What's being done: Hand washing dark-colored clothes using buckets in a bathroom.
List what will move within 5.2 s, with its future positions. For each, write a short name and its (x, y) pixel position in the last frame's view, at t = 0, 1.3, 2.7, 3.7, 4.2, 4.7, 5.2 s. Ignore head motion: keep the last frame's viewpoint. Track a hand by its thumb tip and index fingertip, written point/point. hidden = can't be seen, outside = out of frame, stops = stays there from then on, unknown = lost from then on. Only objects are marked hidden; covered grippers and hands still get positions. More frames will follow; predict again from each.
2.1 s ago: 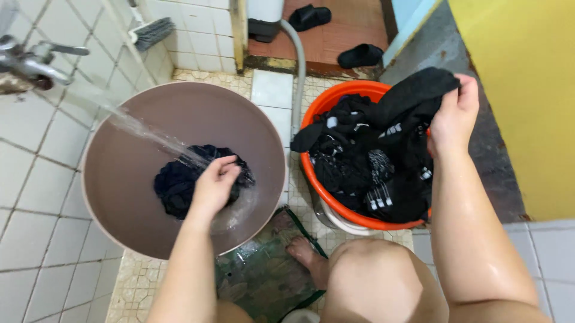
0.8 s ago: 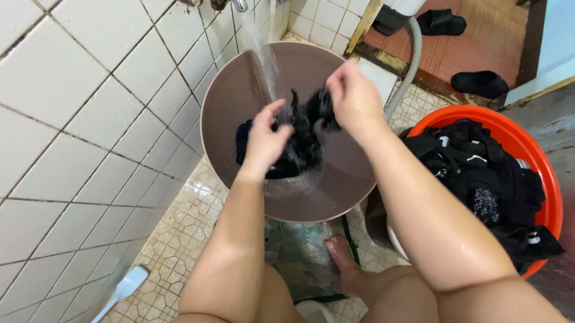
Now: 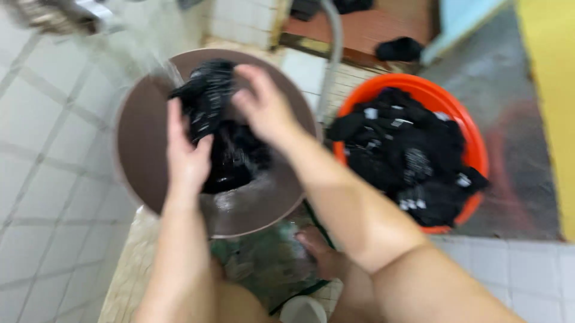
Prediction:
black garment with white lettering: (208, 97) (235, 153) hidden hidden hidden hidden hidden
black garment with thin straps: hidden (485, 169) (210, 159) (229, 167) (212, 167) (183, 163) (203, 155)
left hand: (210, 137)/(183, 102) (271, 156)/(268, 141) (179, 122)/(168, 118) (224, 133)/(227, 115) (187, 130)/(186, 113) (142, 135)/(130, 116) (196, 132)/(175, 112)
right hand: (241, 95)/(243, 74) (525, 129)/(532, 132) (249, 154)/(253, 136) (258, 159)/(254, 146) (280, 162)/(281, 166) (315, 169)/(314, 176) (315, 127)/(316, 127)

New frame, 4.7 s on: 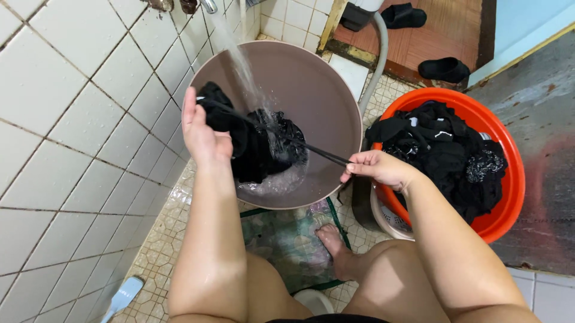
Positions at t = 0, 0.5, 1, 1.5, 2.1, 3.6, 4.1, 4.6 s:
black garment with thin straps: (235, 133) (255, 129) (288, 170) (319, 141) (287, 152) (285, 135) (285, 135) hidden
black garment with soapy patch: (485, 163) (485, 163) (485, 163) (485, 163) (485, 163) (475, 181) (573, 129) (277, 131)
left hand: (200, 104)/(193, 85) (248, 109)/(234, 87) (291, 141)/(294, 133) (278, 151)/(262, 167) (292, 151)/(287, 139) (297, 144)/(295, 135) (323, 142)/(323, 135) (254, 114)/(254, 104)
right hand: (349, 166)/(346, 173) (357, 125)/(358, 126) (314, 167)/(307, 164) (380, 106)/(380, 94) (303, 158)/(310, 125) (459, 188)/(484, 172) outside (347, 115)/(339, 119)

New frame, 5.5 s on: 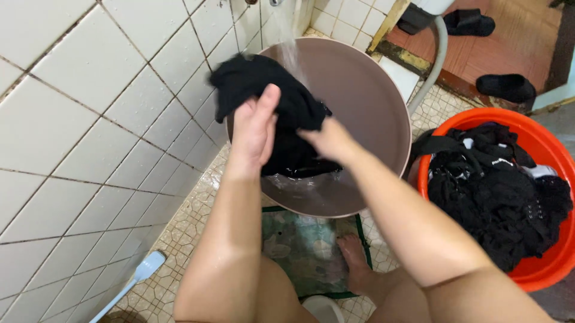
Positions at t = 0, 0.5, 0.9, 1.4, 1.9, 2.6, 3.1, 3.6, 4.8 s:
black garment with soapy patch: (270, 103) (330, 134) (333, 139) (342, 55) (302, 133) (302, 133) (302, 133) hidden hidden
black underwear with tan label: hidden hidden hidden hidden hidden (558, 200) (435, 134) (311, 135) (304, 132)
left hand: (277, 91)/(275, 80) (323, 123)/(314, 122) (299, 131)/(295, 116) (276, 107)/(262, 94) (306, 134)/(305, 125) (335, 142)/(336, 134) (419, 169)/(410, 119) (283, 101)/(289, 97) (320, 133)/(310, 113)
right hand: (303, 134)/(305, 121) (333, 157)/(355, 105) (359, 131)/(357, 108) (389, 53)/(413, 13) (348, 146)/(360, 115) outside (472, 139)/(446, 117) (357, 140)/(356, 121) (435, 172)/(453, 155)

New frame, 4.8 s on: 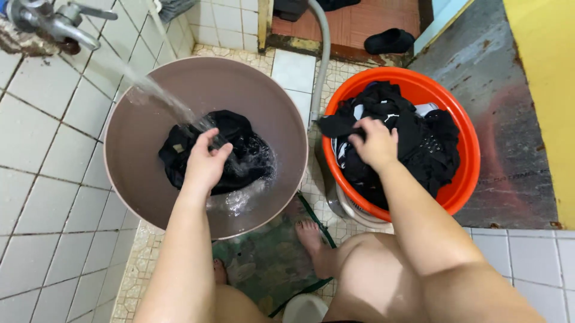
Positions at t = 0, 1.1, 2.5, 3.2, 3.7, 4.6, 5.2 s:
plain black sock: (337, 126) (172, 117) hidden hidden hidden hidden hidden
black underwear with gray waistband: (358, 115) (358, 115) (242, 135) (211, 140) (211, 140) hidden hidden
small black garment with tan label: hidden hidden (397, 129) (397, 129) (471, 107) (201, 145) (201, 145)
black sock with white patches: hidden hidden (366, 108) (366, 108) (366, 108) (366, 108) (389, 103)
left hand: (229, 145)/(214, 129) (190, 130)/(172, 125) (210, 149)/(209, 143) (234, 146)/(226, 132) (277, 142)/(273, 131) (219, 133)/(205, 127) (266, 140)/(262, 133)
right hand: (349, 141)/(357, 121) (313, 127)/(318, 99) (266, 88)/(262, 92) (351, 127)/(385, 101) (497, 91)/(468, 87) (297, 122)/(311, 91) (405, 109)/(410, 111)

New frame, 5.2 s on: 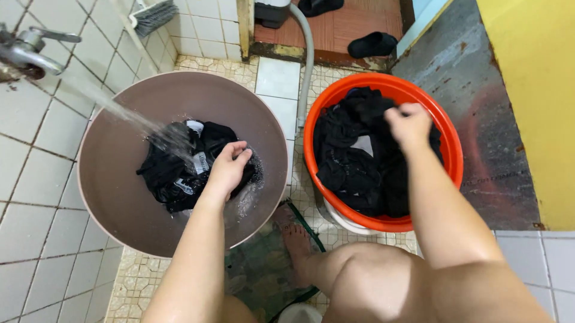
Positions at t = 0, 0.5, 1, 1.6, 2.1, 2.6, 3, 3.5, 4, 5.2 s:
black sock with white patches: (373, 109) (258, 156) (188, 172) (194, 156) (249, 138) hidden hidden hidden hidden hidden
black sports bra: hidden hidden (363, 127) (363, 127) (363, 127) (394, 127) (367, 67) (340, 96) (159, 140) (193, 161)
left hand: (250, 152)/(246, 144) (245, 153)/(260, 155) (170, 152)/(174, 155) (185, 150)/(187, 151) (328, 147)/(327, 130) (360, 86)/(364, 89) outside (313, 5)/(320, 6) (125, 92)/(116, 74) (249, 168)/(243, 164)
right hand: (390, 115)/(396, 116) (273, 166)/(271, 150) (217, 177)/(219, 165) (187, 168)/(184, 148) (270, 110)/(276, 102) (369, 97)/(388, 91) (378, 91)/(386, 82) (339, 94)/(334, 70) (282, 117)/(287, 115) (333, 104)/(348, 95)

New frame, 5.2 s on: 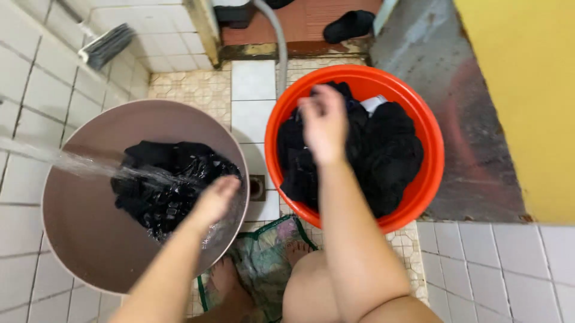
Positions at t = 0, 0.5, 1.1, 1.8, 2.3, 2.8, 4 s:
large black garment with straps: (392, 157) (392, 150) (359, 57) (124, 145) (152, 170) (190, 188) (174, 185)
pale blue-gray garment: (374, 104) (374, 104) (374, 104) (374, 104) (374, 104) (374, 104) (371, 119)
left hand: (235, 183)/(231, 178) (257, 183)/(250, 176) (342, 149)/(313, 107) (55, 128)/(35, 114) (105, 155)/(83, 146) (211, 185)/(204, 174) (260, 188)/(244, 164)
right hand: (303, 103)/(318, 89) (399, 130)/(414, 118) outside (145, 39)/(175, 11) (155, 138)/(143, 104) (293, 176)/(286, 147) (372, 134)/(387, 113)

